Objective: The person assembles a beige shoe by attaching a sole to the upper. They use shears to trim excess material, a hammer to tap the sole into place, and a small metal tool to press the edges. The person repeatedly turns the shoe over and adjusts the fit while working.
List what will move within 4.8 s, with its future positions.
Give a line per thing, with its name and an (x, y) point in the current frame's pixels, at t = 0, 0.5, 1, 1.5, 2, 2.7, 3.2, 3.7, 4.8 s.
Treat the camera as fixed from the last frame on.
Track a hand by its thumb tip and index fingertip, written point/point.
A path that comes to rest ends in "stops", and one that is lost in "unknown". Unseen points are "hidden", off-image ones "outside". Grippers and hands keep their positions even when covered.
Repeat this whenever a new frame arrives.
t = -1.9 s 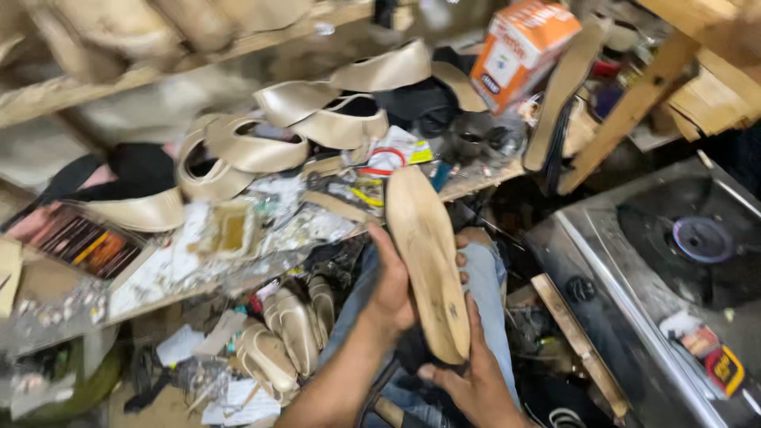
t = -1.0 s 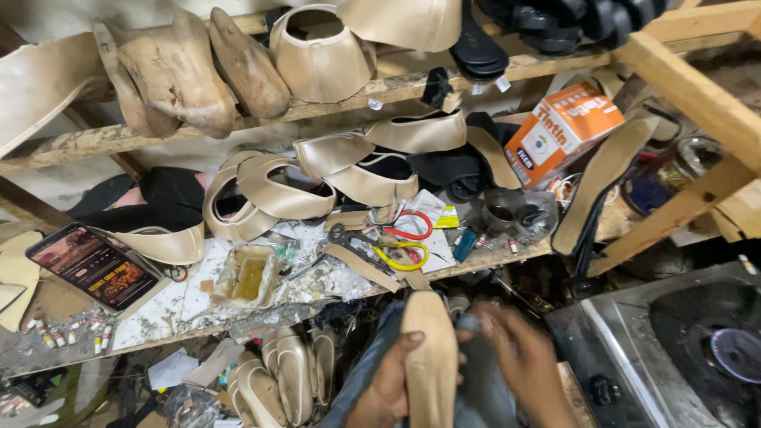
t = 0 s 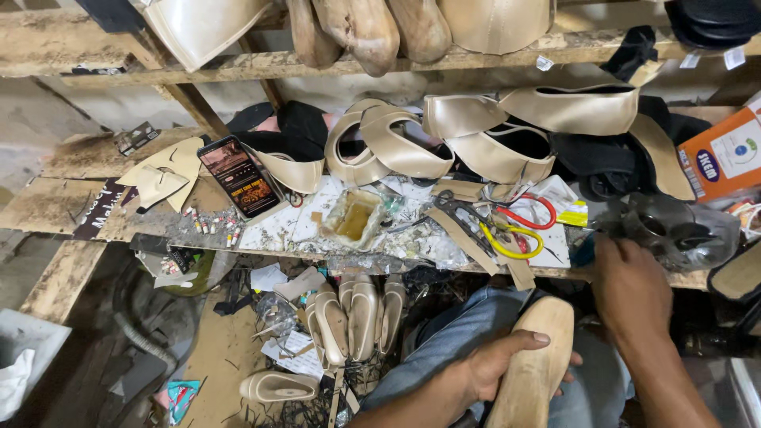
wooden shoe last with black-edged insole: (531, 369) (532, 374) (533, 366) (530, 363) (534, 356) (536, 354) (540, 350) (546, 348) (544, 342)
left hand: (543, 338)/(572, 359) (534, 339)/(570, 360) (537, 335)/(574, 356) (534, 333)/(569, 352) (537, 335)/(568, 355) (543, 334)/(573, 347) (545, 333)/(573, 343) (551, 339)/(571, 354) (538, 328)/(565, 336)
right hand: (604, 258)/(608, 244) (610, 245)/(603, 228) (603, 246)/(606, 243) (606, 228)/(612, 222) (614, 264)/(600, 243) (600, 244)/(592, 225) (606, 251)/(608, 241) (589, 230)/(593, 210) (422, 200)/(422, 194)

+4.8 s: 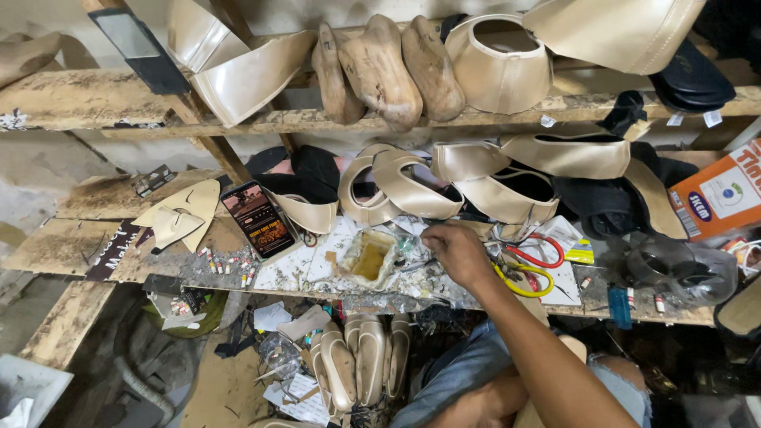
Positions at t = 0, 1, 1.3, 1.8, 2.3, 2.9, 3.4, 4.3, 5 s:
wooden shoe last with black-edged insole: (549, 386) (532, 414) (557, 405) (551, 404) (541, 407) (543, 404) (549, 405) (554, 407) (554, 399)
left hand: (543, 371)/(570, 380) (540, 373)/(567, 385) (610, 379)/(604, 365) outside/(642, 424) outside/(621, 411) outside/(611, 404) outside/(618, 401) outside/(618, 407) outside/(629, 408)
right hand: (426, 242)/(426, 237) (445, 233)/(445, 216) outside/(744, 401) outside outside outside outside outside outside

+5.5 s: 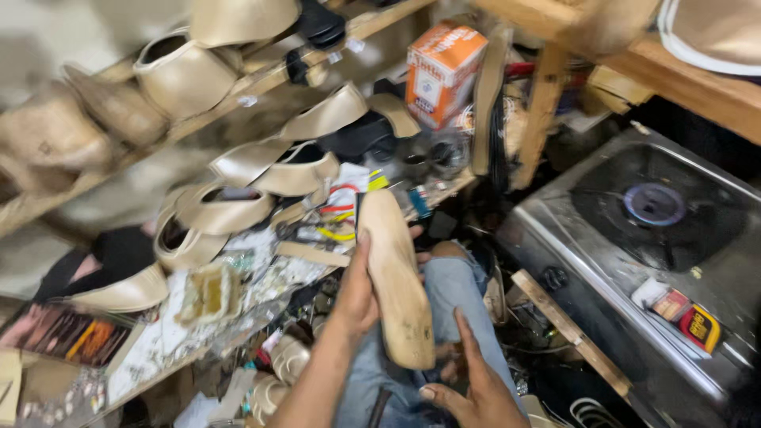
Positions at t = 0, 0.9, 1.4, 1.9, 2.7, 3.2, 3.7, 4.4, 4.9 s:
wooden shoe last with black-edged insole: (396, 279) (353, 303) (347, 306) (353, 302) (355, 302) (368, 321) (339, 310) (395, 293) (397, 296)
shears with red and yellow handles: (333, 214) (333, 214) (333, 214) (407, 288) (430, 310) (405, 281) (404, 194) (457, 311) (458, 313)
long beige strip: hidden hidden hidden (344, 250) (320, 190) stops
left hand: (366, 236)/(404, 222) (333, 268)/(339, 250) (310, 277)/(345, 266) (329, 274)/(337, 255) (333, 254)/(348, 256) (347, 279)/(366, 286) (316, 269)/(331, 265) (377, 249)/(394, 236) (381, 252)/(400, 240)
right hand: (426, 390)/(460, 316) (410, 312)/(408, 283) (344, 215)/(339, 195) (413, 306)/(406, 287) (418, 327)/(421, 304) (400, 301)/(414, 278) (378, 213)/(389, 201) (462, 335)/(463, 287) (458, 340)/(463, 294)

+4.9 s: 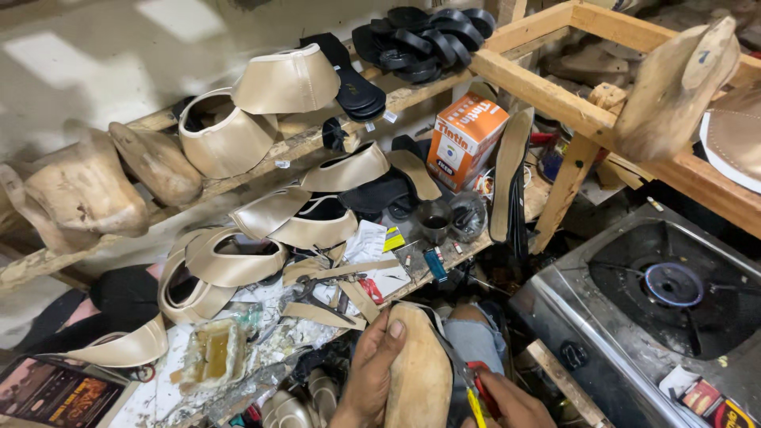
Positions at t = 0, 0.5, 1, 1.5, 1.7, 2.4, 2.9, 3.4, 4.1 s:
wooden shoe last with black-edged insole: (419, 374) (407, 389) (380, 393) (370, 396) (368, 311) (334, 335) (329, 319) (330, 324) (331, 373)
shears with red and yellow handles: (474, 386) (462, 389) (485, 403) (501, 373) (468, 376) (443, 398) (443, 409) (444, 408) (380, 320)
left hand: (405, 326)/(422, 310) (405, 358)/(414, 350) (403, 378)/(410, 358) (384, 358)/(398, 320) (400, 373)/(372, 319) (377, 376)/(350, 333) (359, 376)/(355, 335) (359, 389)/(365, 340) (357, 419)/(340, 359)
right hand: (473, 417)/(478, 364) (466, 420)/(475, 365) outside/(496, 386) (465, 376)/(458, 356) (436, 400)/(437, 372) (429, 416)/(416, 378) outside/(444, 391) outside/(445, 394) (400, 336)/(389, 308)

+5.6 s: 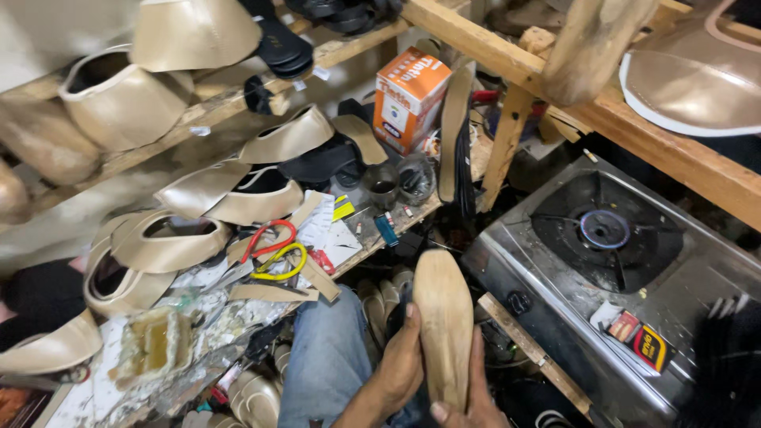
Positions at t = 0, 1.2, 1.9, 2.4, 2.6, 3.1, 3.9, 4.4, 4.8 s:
wooden shoe last with black-edged insole: (444, 333) (443, 309) (412, 343) (389, 347) (387, 349) (416, 331) (392, 343) (388, 363) (372, 363)
left hand: (410, 309)/(443, 309) (423, 350)/(404, 301) (349, 370)/(338, 324) (327, 362)/(331, 319) (326, 363)/(319, 316) (340, 308)/(335, 288) (343, 342)/(340, 324) (345, 374)/(349, 343) (347, 374)/(349, 343)
right hand: (438, 396)/(475, 325) (474, 337)/(449, 319) (463, 306)/(465, 301) (427, 327)/(424, 306) (428, 330)/(425, 311) (467, 315)/(456, 312) (406, 306)/(399, 287) (311, 250)/(301, 230) (298, 243)/(291, 233)

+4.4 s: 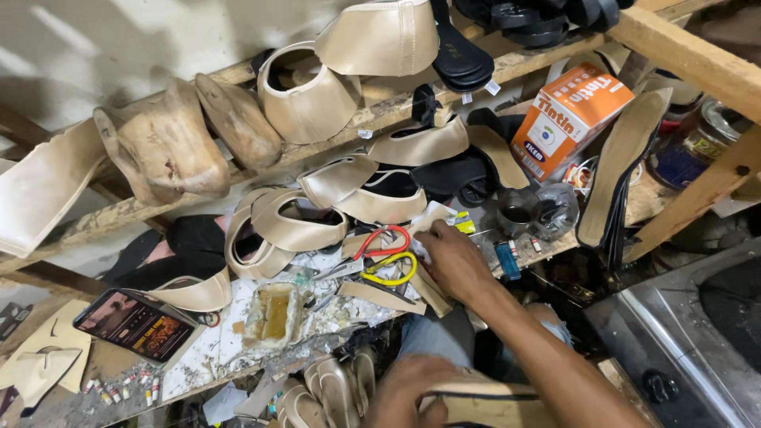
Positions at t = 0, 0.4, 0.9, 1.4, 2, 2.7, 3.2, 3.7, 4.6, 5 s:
wooden shoe last with black-edged insole: (487, 404) (471, 398) (483, 403) (483, 403) (483, 403) (519, 400) (501, 384) (519, 392) (500, 391) (502, 393)
shears with red and yellow handles: (373, 258) (373, 258) (377, 245) (379, 240) (366, 246) stops
dark metal pincers: hidden hidden (399, 258) (463, 221) (501, 310) (537, 411) (517, 387) (477, 346) (412, 281) (412, 281)
teal lighter: (508, 260) (508, 260) (508, 260) (508, 260) (508, 260) (508, 260) (508, 260) (508, 260) (519, 286) hidden
long beige strip: hidden hidden hidden (446, 244) (453, 262) stops
left hand: (441, 401)/(451, 370) (445, 403)/(451, 371) (389, 278)/(372, 238) (372, 242)/(365, 224) (494, 309)/(490, 260) (480, 366)/(481, 359) (469, 354)/(465, 348) (465, 351)/(460, 345) (460, 361)/(447, 352) (462, 361)/(450, 350)
right hand: (425, 261)/(418, 238) (415, 252)/(409, 239) (398, 245)/(392, 239) (480, 199)/(479, 192) (491, 341)/(486, 313) outside (537, 412)/(521, 377) (523, 303)/(522, 275) (517, 279)/(527, 269) (516, 276)/(520, 271)

